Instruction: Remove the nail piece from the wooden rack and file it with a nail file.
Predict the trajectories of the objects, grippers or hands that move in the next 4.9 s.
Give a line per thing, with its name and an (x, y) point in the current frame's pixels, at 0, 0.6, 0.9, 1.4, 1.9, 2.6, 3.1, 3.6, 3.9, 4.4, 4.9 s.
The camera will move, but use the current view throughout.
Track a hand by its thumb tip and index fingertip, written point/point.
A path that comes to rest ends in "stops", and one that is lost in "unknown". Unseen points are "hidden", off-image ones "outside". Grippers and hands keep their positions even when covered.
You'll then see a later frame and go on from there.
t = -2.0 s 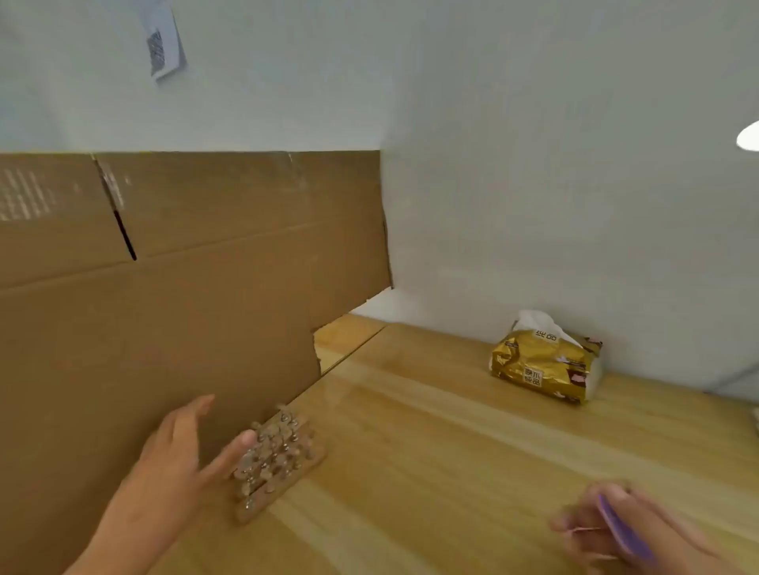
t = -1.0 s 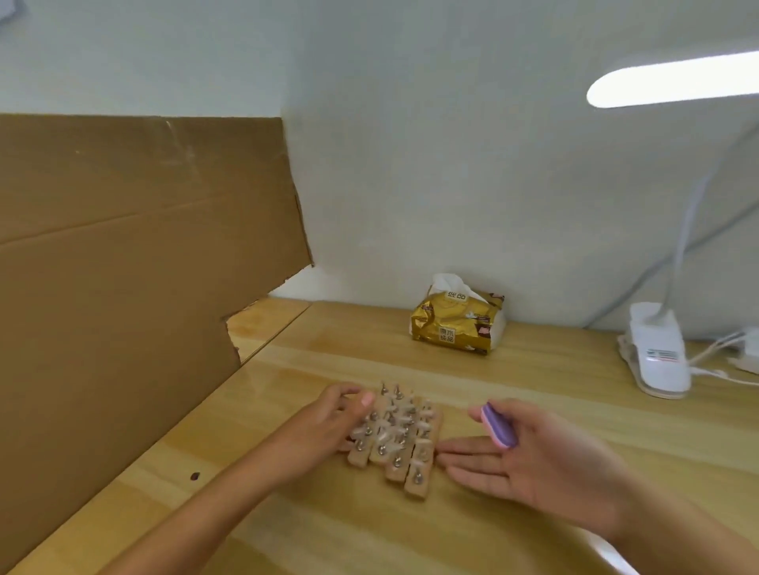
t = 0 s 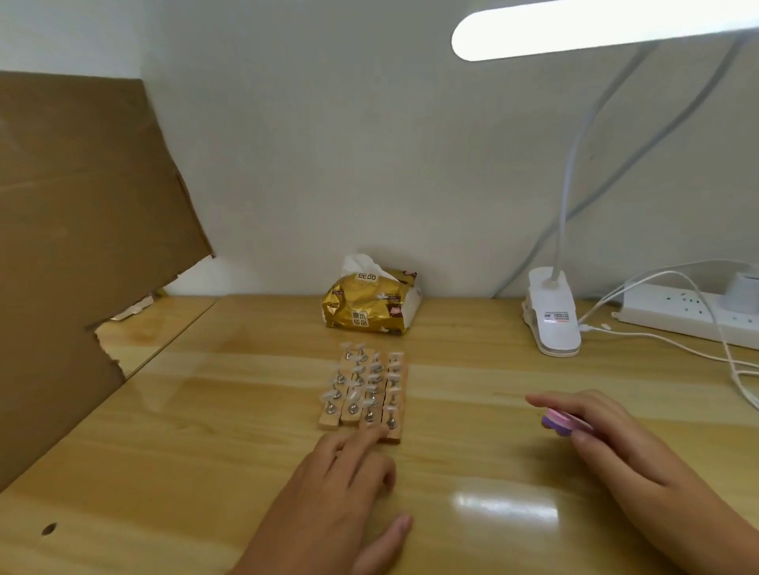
purple and pink nail file block: (566, 422) (617, 376) (621, 388) (652, 422) (656, 434) (659, 437) (625, 459) (655, 393) (666, 390) (659, 402) (672, 404)
wooden nail rack: (394, 397) outside outside outside (639, 572) (577, 543) (581, 544) outside stops
clear nail piece on metal stand: (395, 359) (589, 508) (573, 496) (593, 489) (564, 497) (559, 461) (556, 457) (591, 473) (595, 437) (586, 420) (596, 431)
left hand: (413, 527)/(391, 507) outside (582, 509)/(594, 471) (599, 506)/(603, 491) (577, 538)/(602, 475) (514, 546)/(539, 449) (560, 470)/(579, 458) (597, 482)/(607, 485) (602, 451)/(614, 445) (596, 437)/(611, 438) (607, 452)/(617, 449)
right hand: (563, 423)/(522, 405) (631, 390)/(608, 353) (647, 381)/(594, 362) (648, 441)/(637, 360) (668, 423)/(652, 393) (672, 448)/(645, 374) (605, 455)/(584, 416) (671, 412)/(625, 366) (691, 403)/(648, 360) (684, 385)/(643, 376) (700, 377)/(644, 382)

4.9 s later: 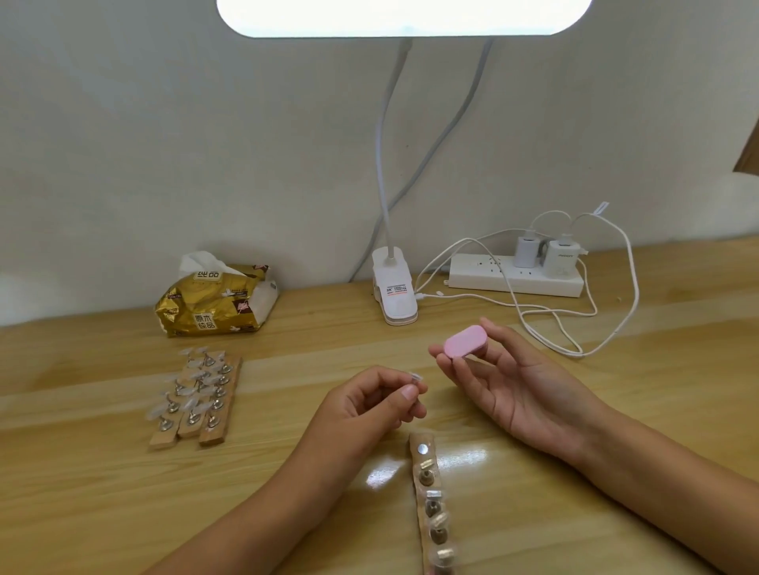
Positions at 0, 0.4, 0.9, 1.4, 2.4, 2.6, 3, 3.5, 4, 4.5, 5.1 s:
purple and pink nail file block: (465, 341) (434, 380) (447, 347) (428, 368) (430, 377) (430, 380) (433, 384) (428, 380) (430, 377) stops
clear nail piece on metal stand: (414, 378) (422, 394) (414, 381) (410, 376) (419, 388) stops
left hand: (414, 392)/(426, 388) (424, 399)/(432, 404) (414, 394)/(422, 381) (408, 390)/(416, 379) (415, 393)/(423, 394) (413, 391)/(420, 395) (416, 395)/(421, 399) (416, 394)/(419, 402) (416, 393)/(423, 401) (414, 389)/(417, 399) (412, 391)/(416, 400)
right hand: (478, 316)/(450, 329) (424, 399)/(419, 345) (451, 358)/(451, 323) (434, 396)/(416, 374) (432, 391)/(407, 350) (426, 395)/(407, 357) (432, 392)/(407, 361) (424, 383)/(403, 361) (432, 378)/(405, 357) (433, 375)/(409, 355) (439, 381)/(421, 359)

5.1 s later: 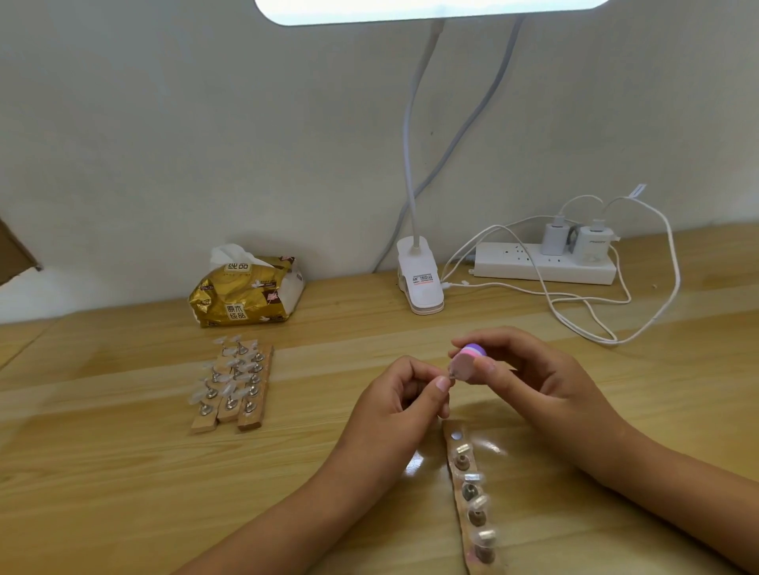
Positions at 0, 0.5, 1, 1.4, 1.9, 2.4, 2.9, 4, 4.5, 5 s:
left hand: (445, 377)/(450, 386) (442, 379)/(439, 380) (449, 380)/(458, 377) (451, 380)/(457, 384) (447, 380)/(452, 387) (452, 384)/(455, 390) (453, 384)/(457, 390) (450, 379)/(455, 376) (450, 381)/(453, 379) (456, 391)/(459, 389)
right hand: (474, 367)/(454, 346) (475, 364)/(456, 348) (457, 379)/(449, 353) (458, 384)/(452, 357) (459, 391)/(467, 365) (466, 386)/(461, 364) (464, 385)/(465, 363) (474, 371)/(476, 352) (471, 367)/(461, 351) (475, 371)/(461, 346)

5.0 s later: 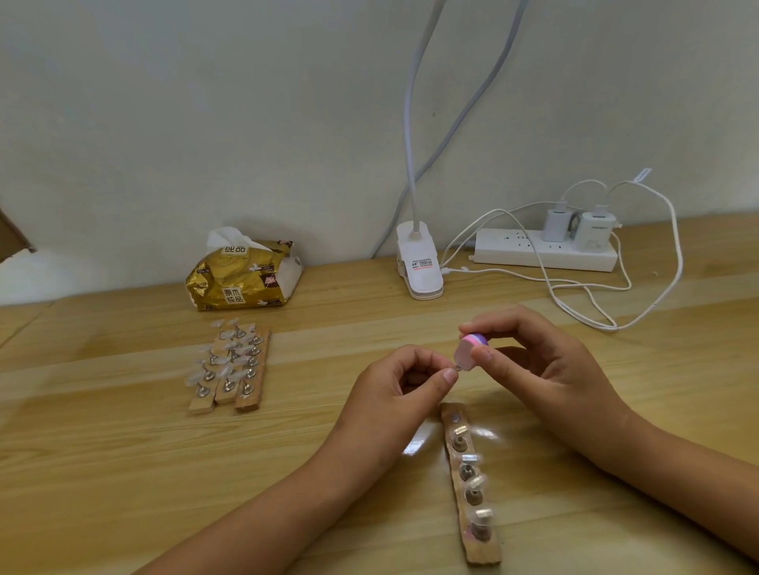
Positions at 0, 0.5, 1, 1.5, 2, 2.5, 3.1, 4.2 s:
purple and pink nail file block: (470, 351) (465, 362) (472, 351) (468, 349) (465, 360) (473, 351) (468, 366) (476, 336)
clear nail piece on metal stand: (457, 368) (454, 367) (453, 368) (453, 367) (453, 367) (453, 364) (452, 362) (441, 351)
left hand: (454, 374)/(458, 372) (451, 369)/(456, 370) (452, 373)/(457, 373) (452, 373)/(455, 373) (451, 372)/(453, 371) (449, 371)/(452, 368) (448, 368)/(453, 366) (443, 361)/(447, 353)
right hand: (474, 353)/(460, 329) (470, 355)/(458, 340) (467, 346)/(462, 331) (479, 350)/(461, 328) (473, 350)/(457, 333) (475, 350)/(467, 334) (471, 354)/(465, 343) (488, 336)/(468, 314)

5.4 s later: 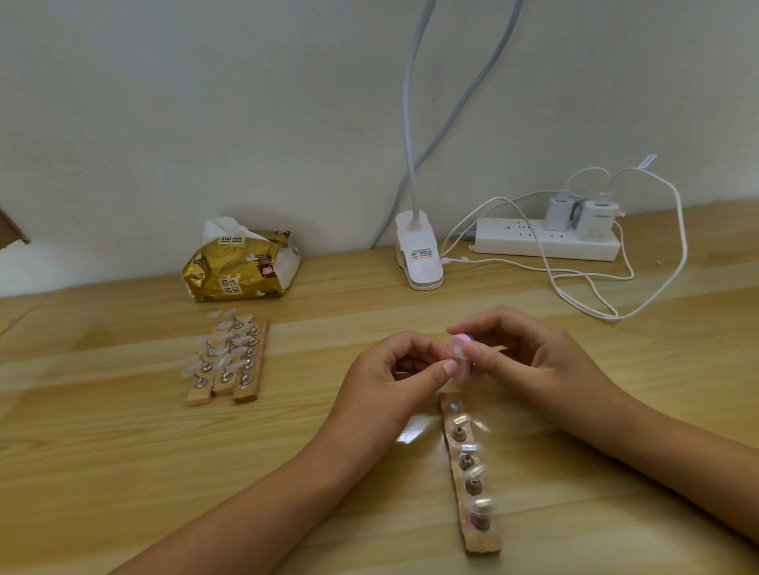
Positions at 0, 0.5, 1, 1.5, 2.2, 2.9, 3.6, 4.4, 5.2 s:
purple and pink nail file block: (461, 353) (474, 334) (468, 354) (478, 332) (475, 321) (458, 346) (457, 346) (458, 338) (466, 329)
clear nail piece on metal stand: (458, 357) (456, 356) (455, 353) (457, 355) (447, 344) (447, 354) (447, 353) (449, 349) (450, 344)
left hand: (458, 365)/(458, 360) (457, 364)/(459, 361) (455, 362)/(455, 359) (457, 365)/(459, 362) (447, 357)/(451, 352) (449, 360)/(450, 360) (450, 360)/(449, 362) (448, 358)/(453, 360) (444, 352)/(457, 346)
right hand: (473, 345)/(454, 323) (480, 339)/(466, 314) (478, 343)/(467, 326) (487, 331)/(477, 313) (474, 341)/(458, 307) (466, 350)/(440, 329) (461, 351)/(441, 331) (469, 346)/(439, 326) (476, 335)/(447, 318)

